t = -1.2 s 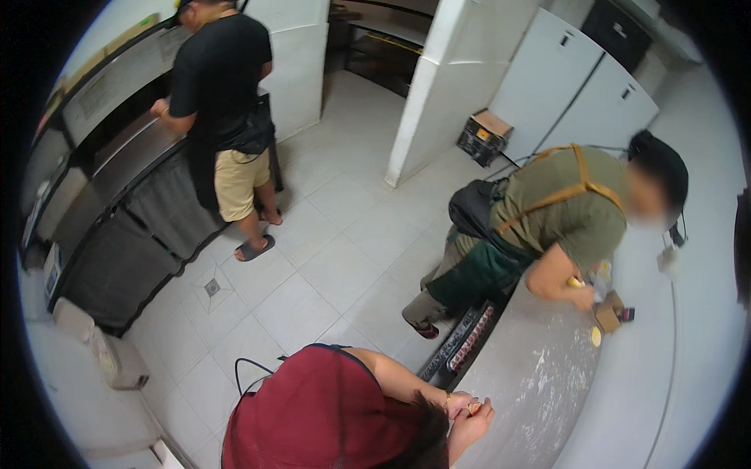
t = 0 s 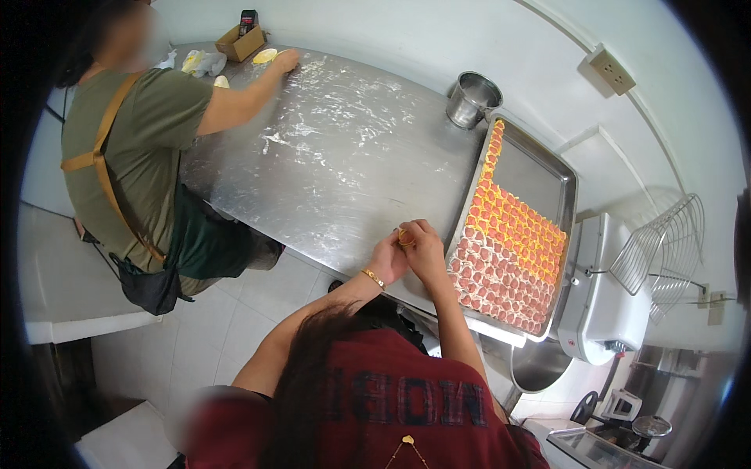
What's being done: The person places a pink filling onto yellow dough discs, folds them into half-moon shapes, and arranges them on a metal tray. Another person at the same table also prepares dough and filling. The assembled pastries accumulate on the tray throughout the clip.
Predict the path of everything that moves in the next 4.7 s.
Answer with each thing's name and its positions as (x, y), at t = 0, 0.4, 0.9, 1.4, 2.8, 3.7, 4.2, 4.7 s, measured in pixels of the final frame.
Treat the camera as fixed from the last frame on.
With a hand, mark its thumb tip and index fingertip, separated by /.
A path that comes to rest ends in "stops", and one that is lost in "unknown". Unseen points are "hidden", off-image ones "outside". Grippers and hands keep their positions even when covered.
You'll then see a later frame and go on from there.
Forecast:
yellow dumpling with pink filling: (405, 237) (409, 237) (508, 177) (496, 175) (493, 182) stops
left hand: (398, 230)/(410, 229) (395, 232)/(405, 230) (376, 249)/(380, 238) (374, 251)/(379, 239) (370, 254)/(377, 241) (372, 249)/(377, 239) stops
right hand: (405, 239)/(404, 227) (413, 237)/(412, 228) (503, 182)/(506, 171) (494, 177)/(491, 169) (496, 184)/(490, 175) (496, 177)/(489, 172) (503, 195)/(492, 189) (539, 200)/(536, 186)

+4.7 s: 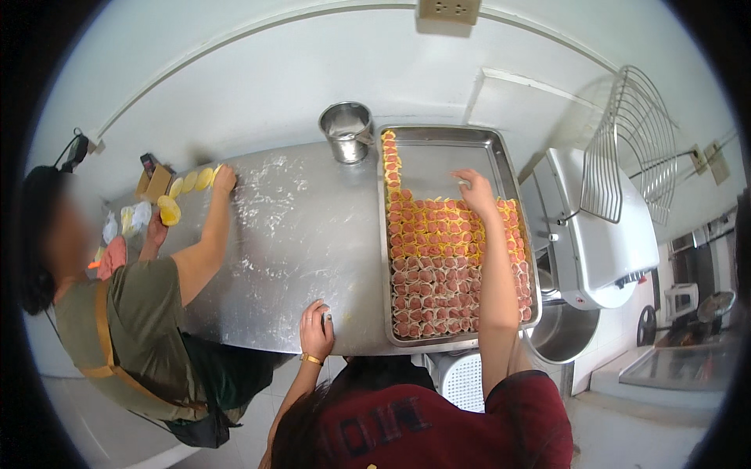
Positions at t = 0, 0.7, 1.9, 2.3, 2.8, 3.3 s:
large metal tray of yellow and white dumplings: (453, 232) (450, 236) (449, 248) stops
left hand: (327, 319)/(325, 309) (321, 318)/(320, 309) (324, 310)/(322, 301) (330, 312)/(327, 301) (335, 318)/(330, 305) (336, 336)/(333, 321)
right hand: (464, 186)/(454, 174) (532, 274)/(530, 275) (520, 308)/(515, 313) (521, 301)/(519, 303) (520, 303)/(519, 304) (524, 310)/(514, 310)

